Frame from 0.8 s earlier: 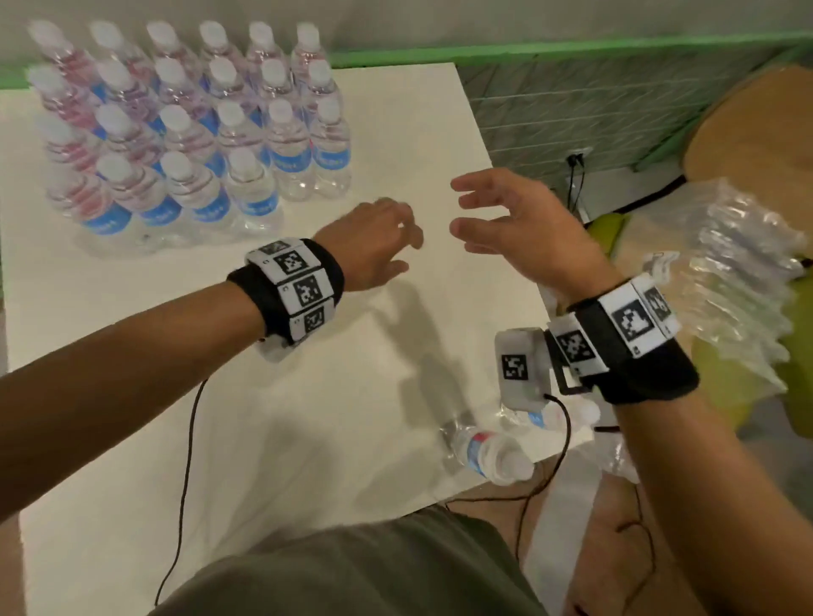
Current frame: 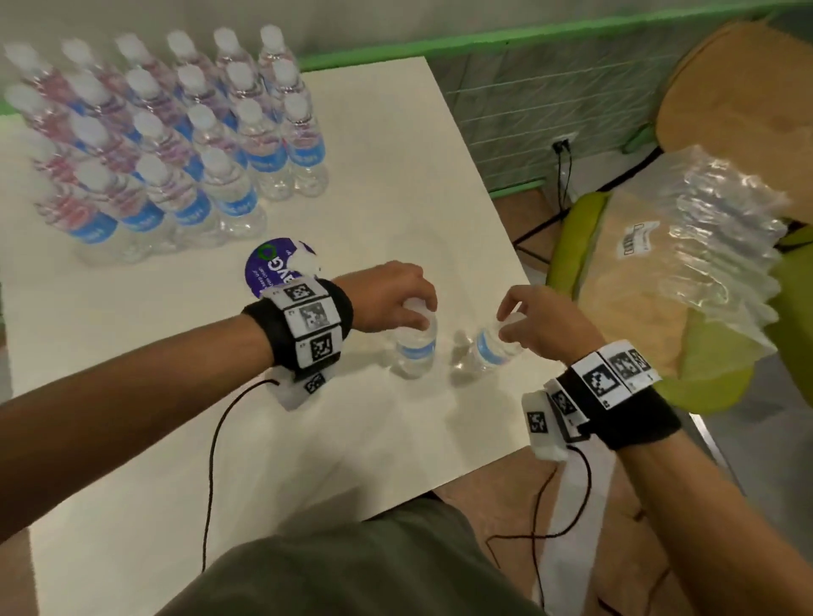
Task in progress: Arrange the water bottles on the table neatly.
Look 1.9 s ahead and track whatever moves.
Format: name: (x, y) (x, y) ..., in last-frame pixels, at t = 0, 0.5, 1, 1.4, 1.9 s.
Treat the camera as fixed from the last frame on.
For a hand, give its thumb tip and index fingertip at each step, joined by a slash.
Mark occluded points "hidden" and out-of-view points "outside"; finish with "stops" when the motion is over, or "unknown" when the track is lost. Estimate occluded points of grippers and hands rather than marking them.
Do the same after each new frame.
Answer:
clear water bottle with blue label: (415, 340) (275, 222) (266, 183) stops
clear water bottle with blue label: (492, 347) (319, 208) (311, 174) (304, 168) (296, 164)
left hand: (431, 321)/(435, 308) (290, 183)/(273, 188) (280, 159)/(275, 149) (278, 196)/(279, 158) (264, 178)/(277, 149)
right hand: (506, 334)/(501, 321) (347, 202)/(326, 192) (324, 171)/(310, 154) (321, 180)/(309, 149) (315, 179)/(301, 137)

